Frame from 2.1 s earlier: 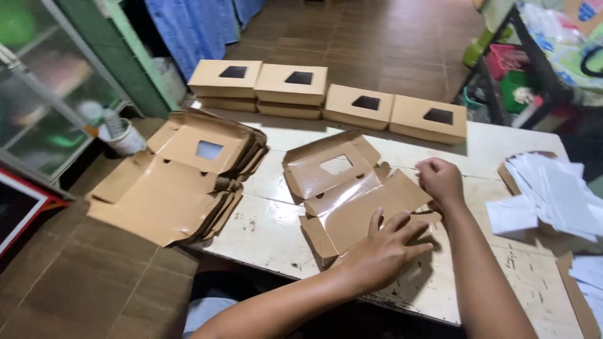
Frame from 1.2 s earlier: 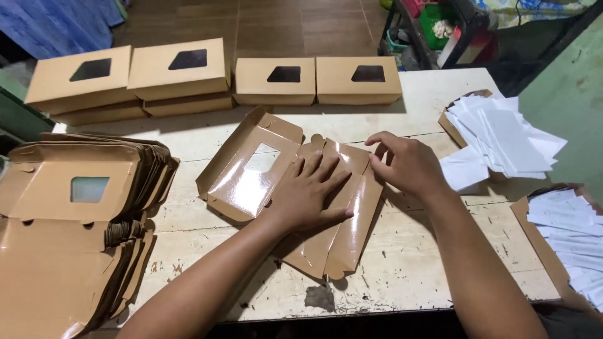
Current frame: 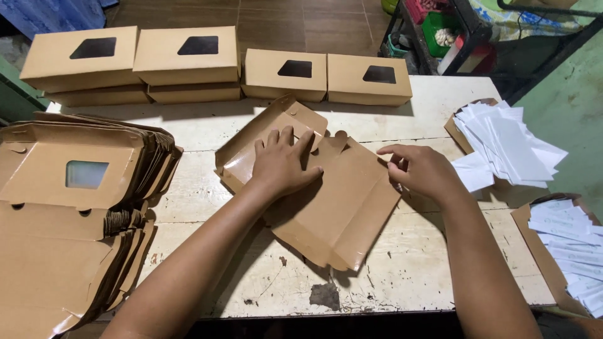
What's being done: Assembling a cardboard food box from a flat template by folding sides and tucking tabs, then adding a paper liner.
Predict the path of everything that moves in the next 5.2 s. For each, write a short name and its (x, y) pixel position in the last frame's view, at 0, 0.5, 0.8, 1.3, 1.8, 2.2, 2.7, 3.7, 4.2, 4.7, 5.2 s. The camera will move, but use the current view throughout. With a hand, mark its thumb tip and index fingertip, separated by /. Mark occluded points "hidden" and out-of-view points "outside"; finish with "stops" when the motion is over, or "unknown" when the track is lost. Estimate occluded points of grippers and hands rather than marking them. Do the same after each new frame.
brown cardboard box template with window: (311, 185) (325, 187) (323, 188) (323, 188) (329, 193) (335, 197) (336, 198) (344, 201) (343, 205) (335, 217) (337, 219)
left hand: (320, 170)/(310, 135) (332, 168)/(335, 136) (332, 167)/(335, 148) (334, 168)/(330, 143) (334, 172)/(323, 148) (332, 181)/(331, 153) (341, 181)/(338, 153) (342, 186)/(346, 162) (339, 189)/(342, 157) (333, 202)/(336, 177) (331, 198)/(333, 168)
right hand: (392, 168)/(380, 153) (389, 163)/(392, 159) (367, 184)/(374, 185) (367, 192)/(366, 182) (394, 172)/(383, 146) (388, 175)/(384, 153) (361, 184)/(359, 173) (381, 165)/(369, 146) (381, 166)/(375, 152) (367, 166)/(370, 157) (355, 177)/(353, 165)

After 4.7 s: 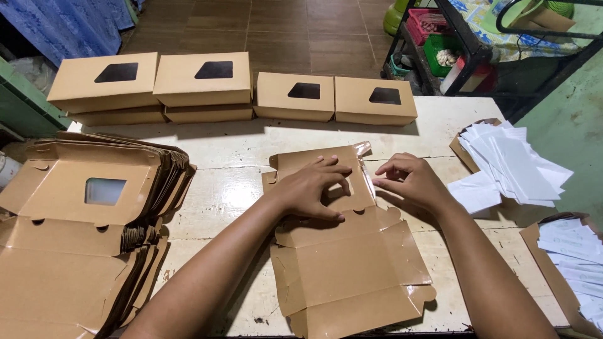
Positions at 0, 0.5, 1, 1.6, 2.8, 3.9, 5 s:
brown cardboard box template with window: (344, 235) (345, 238) (346, 238) (345, 239) (351, 247) (356, 241) (355, 233)
left hand: (341, 220)/(344, 195) (339, 216)/(342, 187) (339, 216)/(342, 189) (340, 215)/(344, 189) (349, 219)/(357, 199) (302, 154)/(296, 140) (326, 172)/(325, 155)
right hand: (375, 185)/(377, 176) (363, 195)/(360, 183) (363, 191)/(360, 163) (386, 178)/(381, 173) (372, 182)/(367, 171) (393, 163)/(391, 154) (368, 166)/(374, 156)

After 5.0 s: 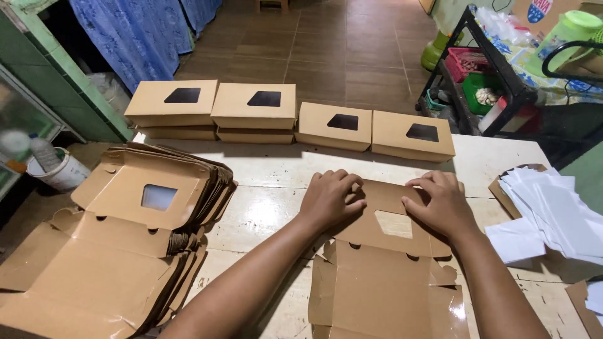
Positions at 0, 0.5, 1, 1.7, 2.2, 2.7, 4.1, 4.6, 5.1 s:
brown cardboard box template with window: (384, 266) (385, 265) (382, 265) (383, 267) (382, 265) (385, 268) (371, 261) (366, 253) (368, 253)
left hand: (360, 201)/(360, 184) (340, 188)/(350, 181) (339, 193)/(349, 201) (338, 190)/(353, 190) (343, 189)/(346, 167) (359, 217)/(372, 194) (332, 209)/(340, 184) (349, 232)/(367, 213) (344, 233)/(364, 209)
right hand: (402, 199)/(409, 189) (408, 201)/(409, 193) (400, 217)/(403, 212) (403, 205)/(403, 202) (410, 204)/(407, 201) (392, 227)/(399, 201) (368, 261)/(358, 228) (367, 244)/(371, 215) (368, 241)/(370, 214)

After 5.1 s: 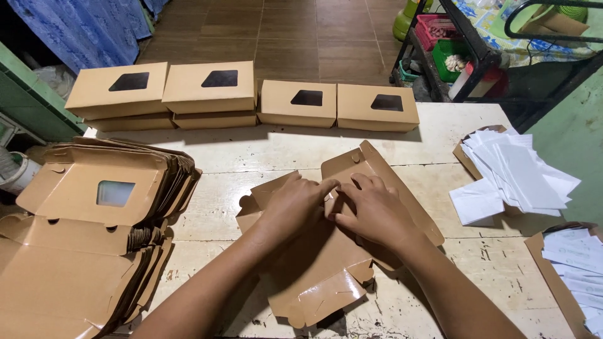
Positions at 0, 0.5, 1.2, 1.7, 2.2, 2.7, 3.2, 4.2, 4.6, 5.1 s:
brown cardboard box template with window: (337, 229) (344, 228) (350, 221) (356, 217) (358, 218) (356, 218) (361, 215) (366, 215) stops
left hand: (313, 212)/(331, 186) (324, 193)/(333, 167) (319, 182)/(327, 157) (319, 205)/(331, 180) (318, 204)/(336, 179) (298, 171)/(305, 146) (296, 170)/(301, 139) (292, 180)/(303, 141) (295, 163)/(298, 133) (297, 157)/(297, 127)
right hand: (336, 218)/(338, 191) (337, 218)/(353, 200) (338, 221)/(335, 184) (345, 215)/(345, 182) (345, 215)/(347, 185) (347, 218)/(354, 189) (355, 215)/(361, 184) (346, 254)/(344, 196) (343, 257)/(340, 196) (340, 258)/(339, 197)

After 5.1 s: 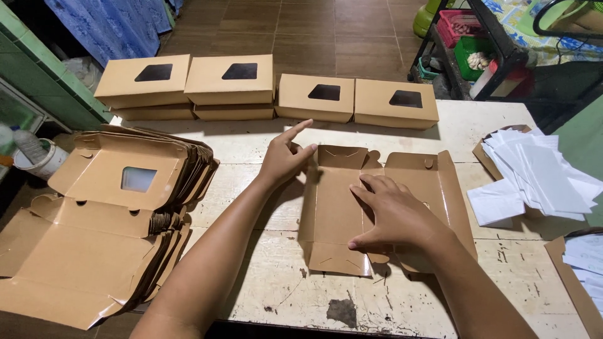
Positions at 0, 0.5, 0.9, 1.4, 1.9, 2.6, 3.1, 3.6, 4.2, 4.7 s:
brown cardboard box template with window: (381, 211) (385, 212) (385, 213) (388, 212) (387, 211) (387, 213) (381, 210) (379, 204) (403, 203) (388, 214)
left hand: (312, 150)/(313, 120) (330, 175)/(335, 138) (331, 173)/(323, 152) (330, 165)/(319, 149) (316, 144)/(315, 141) (324, 181)/(338, 176) (327, 159)/(318, 138) (317, 142)/(305, 128) (366, 195)/(367, 152) (346, 165)/(344, 133)
right hand: (352, 250)/(353, 191) (354, 249)/(352, 190) (354, 248)/(353, 190) (352, 251)/(353, 191) (352, 248)/(352, 192) (356, 239)/(352, 193) (374, 223)/(363, 187) (367, 219)/(369, 182) (368, 212)/(378, 189) (353, 219)/(368, 192)

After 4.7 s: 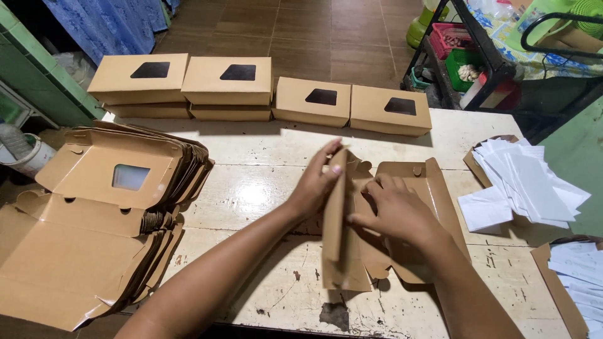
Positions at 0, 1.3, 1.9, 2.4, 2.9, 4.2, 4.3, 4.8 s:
brown cardboard box template with window: (383, 218) (338, 235) (345, 210) (358, 216) (371, 211) (321, 204) (316, 203) (304, 222)
left hand: (343, 169)/(342, 138) (316, 176)/(313, 172) (315, 154)/(320, 146) (343, 208)/(349, 199) (324, 167)/(337, 151) (366, 217)/(357, 158) (359, 204)/(344, 141) (343, 182)/(348, 172)
right hand: (348, 223)/(363, 197) (343, 253)/(342, 233) (348, 237)/(358, 220) (364, 224)/(388, 239) (354, 230)/(367, 204) (385, 171)/(384, 169) (386, 168)/(388, 166) (378, 179)/(369, 177)

